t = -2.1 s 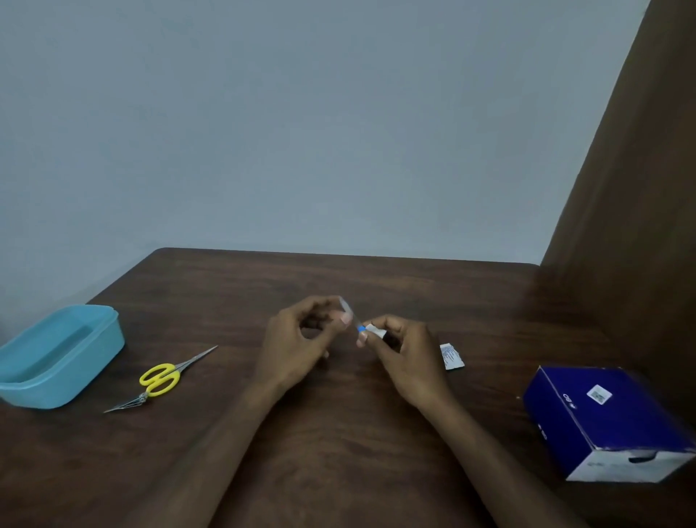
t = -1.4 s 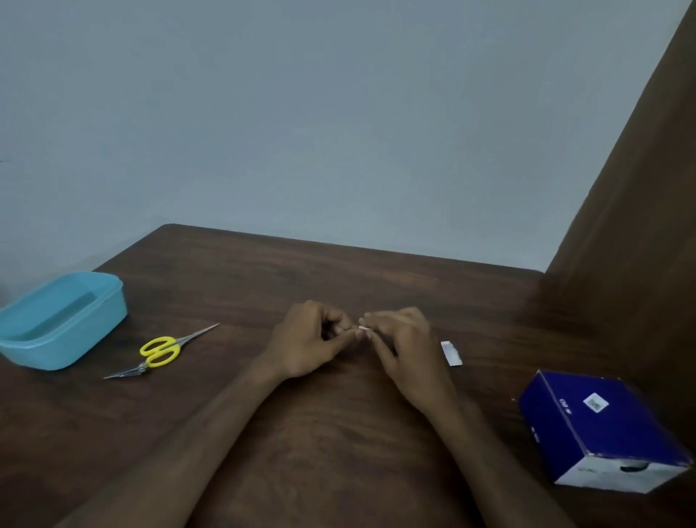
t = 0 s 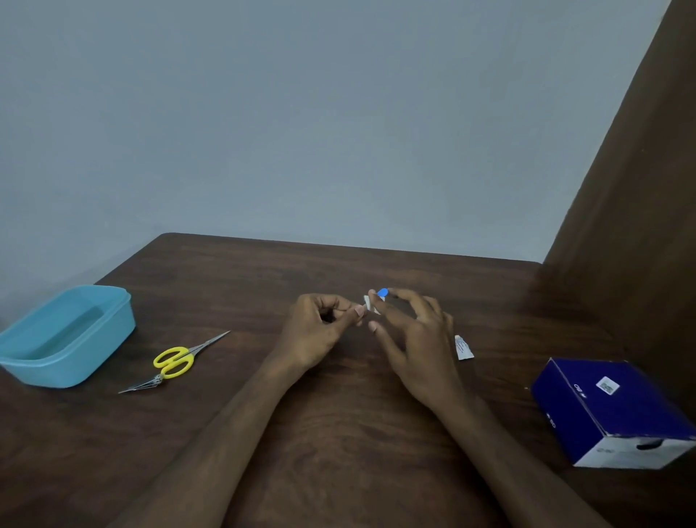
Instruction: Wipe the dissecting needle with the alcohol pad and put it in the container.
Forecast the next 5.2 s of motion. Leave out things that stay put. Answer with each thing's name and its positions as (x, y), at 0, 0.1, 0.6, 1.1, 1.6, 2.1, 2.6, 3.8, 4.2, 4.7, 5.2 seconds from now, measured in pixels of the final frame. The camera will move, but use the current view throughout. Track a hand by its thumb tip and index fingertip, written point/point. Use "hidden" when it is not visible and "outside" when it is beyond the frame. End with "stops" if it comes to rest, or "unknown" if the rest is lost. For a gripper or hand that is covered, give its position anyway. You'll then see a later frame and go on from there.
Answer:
blue-handled metal nail file: (367, 306) (371, 313) (380, 318) (385, 319) (386, 321) (386, 323) (388, 320) (386, 320) (382, 322) stops
white alcohol pad: (368, 303) (374, 311) (381, 318) (390, 311) (402, 309) (396, 308) (400, 303) (405, 306) (394, 308) (392, 316) (392, 336)
left hand: (360, 307)/(362, 320) (365, 313)/(363, 328) (372, 321)/(370, 332) (375, 325)/(373, 329) (380, 324)/(375, 327) (382, 333)/(380, 329) (382, 328)/(379, 332) (384, 331)/(371, 324) (386, 328)/(376, 322) (373, 330)/(367, 327) (372, 328)/(372, 327)
right hand: (375, 321)/(371, 290) (382, 311)/(376, 298) (386, 313)/(389, 299) (394, 307)/(392, 303) (405, 303)/(401, 301) (397, 304)/(400, 302) (402, 300)/(401, 294) (403, 301)/(408, 292) (394, 300)/(399, 294) (394, 304)/(393, 297) (383, 322)/(393, 296)

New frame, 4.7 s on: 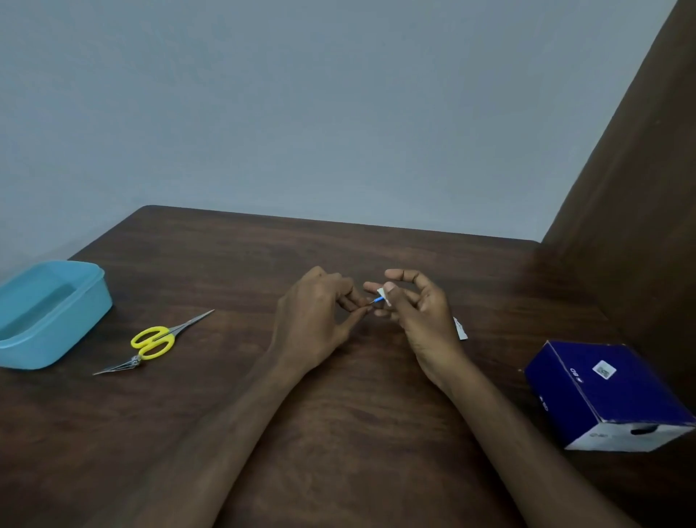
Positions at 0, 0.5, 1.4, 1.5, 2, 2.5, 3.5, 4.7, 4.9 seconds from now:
white alcohol pad: (384, 296) (384, 317) (377, 301) (379, 301) (403, 287) (378, 296) (400, 283) (383, 286) (392, 280)
left hand: (364, 311)/(357, 307) (364, 309)/(363, 308) (354, 279)/(347, 299) (356, 281)/(350, 298) (356, 299)/(341, 298) (368, 303)/(358, 303) (373, 309)/(370, 300) (361, 307)/(350, 313) (368, 306)/(367, 310)
right hand: (386, 284)/(386, 277) (375, 303)/(386, 275) (377, 293)/(373, 293) (378, 291)/(374, 293) (408, 273)/(406, 272) (380, 289)/(384, 286) (406, 271)/(397, 288) (385, 288)/(381, 285) (393, 281)/(389, 274)

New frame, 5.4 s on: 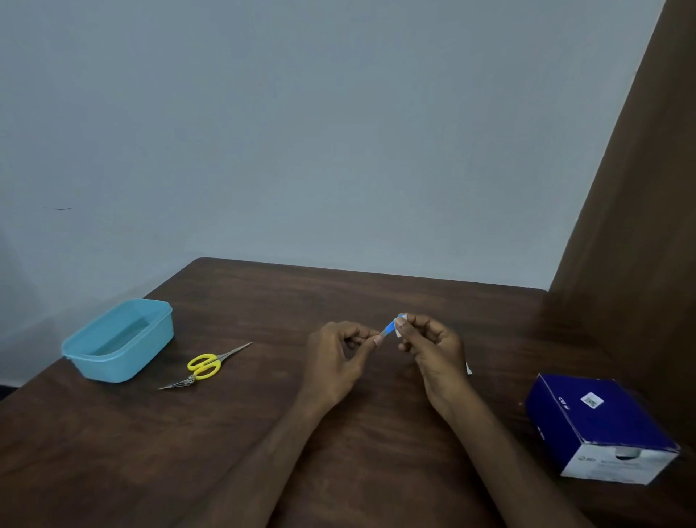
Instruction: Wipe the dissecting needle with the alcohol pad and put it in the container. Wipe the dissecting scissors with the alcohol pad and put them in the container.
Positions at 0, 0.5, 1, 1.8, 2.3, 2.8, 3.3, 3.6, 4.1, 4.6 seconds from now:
blue-handled metal nail file: (384, 333) (388, 334) (389, 334) (368, 327) (228, 315) (109, 330) hidden hidden hidden hidden
white alcohol pad: (400, 323) (411, 313) (398, 319) (391, 326) (280, 350) (234, 360) (230, 359) (236, 355) (248, 350) (270, 346)
metal nail clipper: (179, 383) (179, 383) (179, 383) (179, 383) (179, 383) (179, 383) (179, 383) (179, 383) (183, 386) (218, 357)
left hand: (379, 336)/(380, 337) (379, 337)/(382, 348) (378, 334)/(382, 351) (360, 325)/(363, 328) (235, 310)/(225, 311) (109, 322)/(107, 322) (119, 320)/(117, 318) (185, 337)/(196, 332) (177, 384)/(178, 381) (219, 361)/(229, 361)
right hand: (398, 322)/(399, 319) (408, 311)/(400, 318) (394, 322)/(393, 328) (383, 329)/(382, 338) (279, 347)/(275, 362) (233, 354)/(230, 373) (232, 353)/(227, 370) (236, 349)/(233, 370) (249, 347)/(243, 363) (273, 346)/(264, 349)

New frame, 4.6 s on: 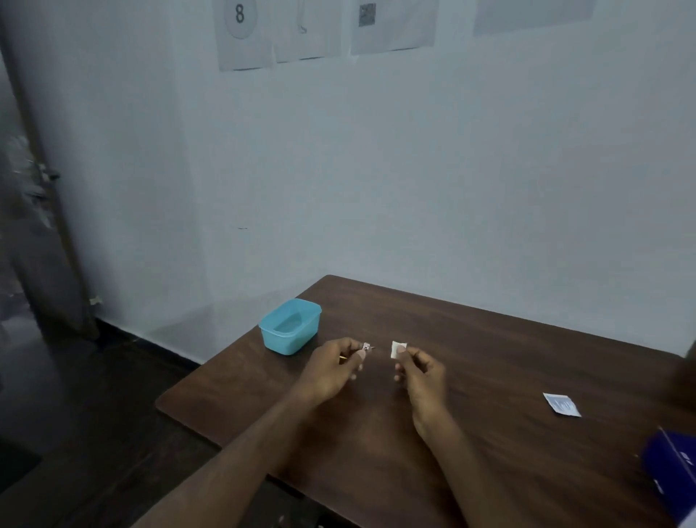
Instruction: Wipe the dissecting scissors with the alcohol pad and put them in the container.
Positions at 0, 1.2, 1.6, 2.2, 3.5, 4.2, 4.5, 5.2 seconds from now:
white alcohol pad: (398, 349) hidden (471, 356) (482, 351) (473, 350) (474, 347) (475, 346) (469, 348)
metal nail clipper: (361, 349) (453, 350) (464, 354) (472, 355) (470, 361) (467, 351) (468, 351) (463, 349)
left hand: (361, 353)/(367, 355) (459, 345)/(455, 337) (463, 354)/(463, 351) (470, 364)/(467, 365) (469, 366)/(468, 362) (463, 351)/(470, 347) (462, 351)/(467, 345) (454, 351)/(460, 343)
right hand: (400, 350)/(394, 351) (457, 354)/(458, 357) (471, 356)/(472, 358) (483, 349)/(482, 353) (476, 349)/(474, 355) (471, 351)/(470, 353) stops

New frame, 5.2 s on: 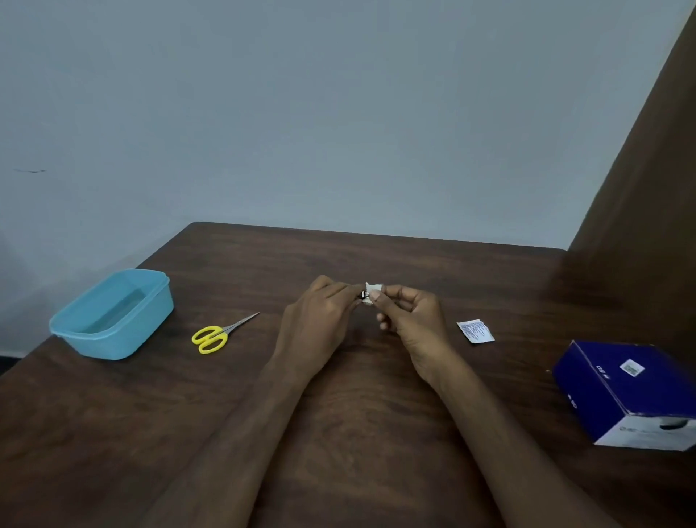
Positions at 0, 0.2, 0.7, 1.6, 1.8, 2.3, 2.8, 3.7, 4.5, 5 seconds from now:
white alcohol pad: (373, 292) (381, 290) (371, 290) (374, 301) (373, 297) (377, 299) (397, 288) (379, 293) (365, 296) (378, 296)
right hand: (371, 294)/(375, 295) (373, 292)/(383, 296) (376, 286)/(375, 289) (370, 298)/(373, 293) (373, 292)/(375, 292) (376, 294)/(382, 291) (391, 290)/(396, 286) (372, 300)/(381, 288) (365, 299)/(367, 301) (378, 295)/(381, 289)

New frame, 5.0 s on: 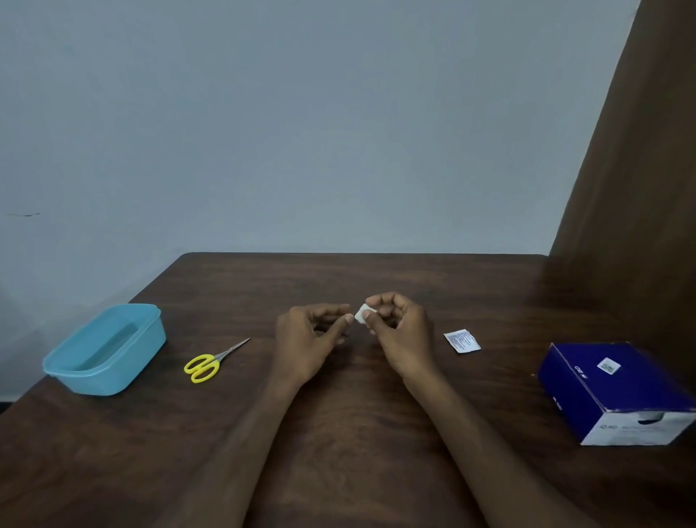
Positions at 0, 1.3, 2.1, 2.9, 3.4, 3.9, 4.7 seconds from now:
white alcohol pad: (364, 314) (368, 322) (370, 328) (368, 326) (361, 316) stops
metal nail clipper: hidden (357, 321) (356, 323) (355, 317) (356, 309) (355, 309) (348, 305)
left hand: (348, 318)/(347, 308) (345, 316)/(344, 301) (340, 313)/(337, 298) (337, 303)/(337, 293) (335, 297)/(334, 286) (347, 311)/(349, 298) (350, 316)/(350, 305)
right hand: (364, 313)/(366, 306) (367, 320)/(371, 303) (373, 327)/(369, 309) (363, 320)/(368, 306) (358, 312)/(352, 302) (355, 314)/(362, 302) (357, 311)/(366, 308)

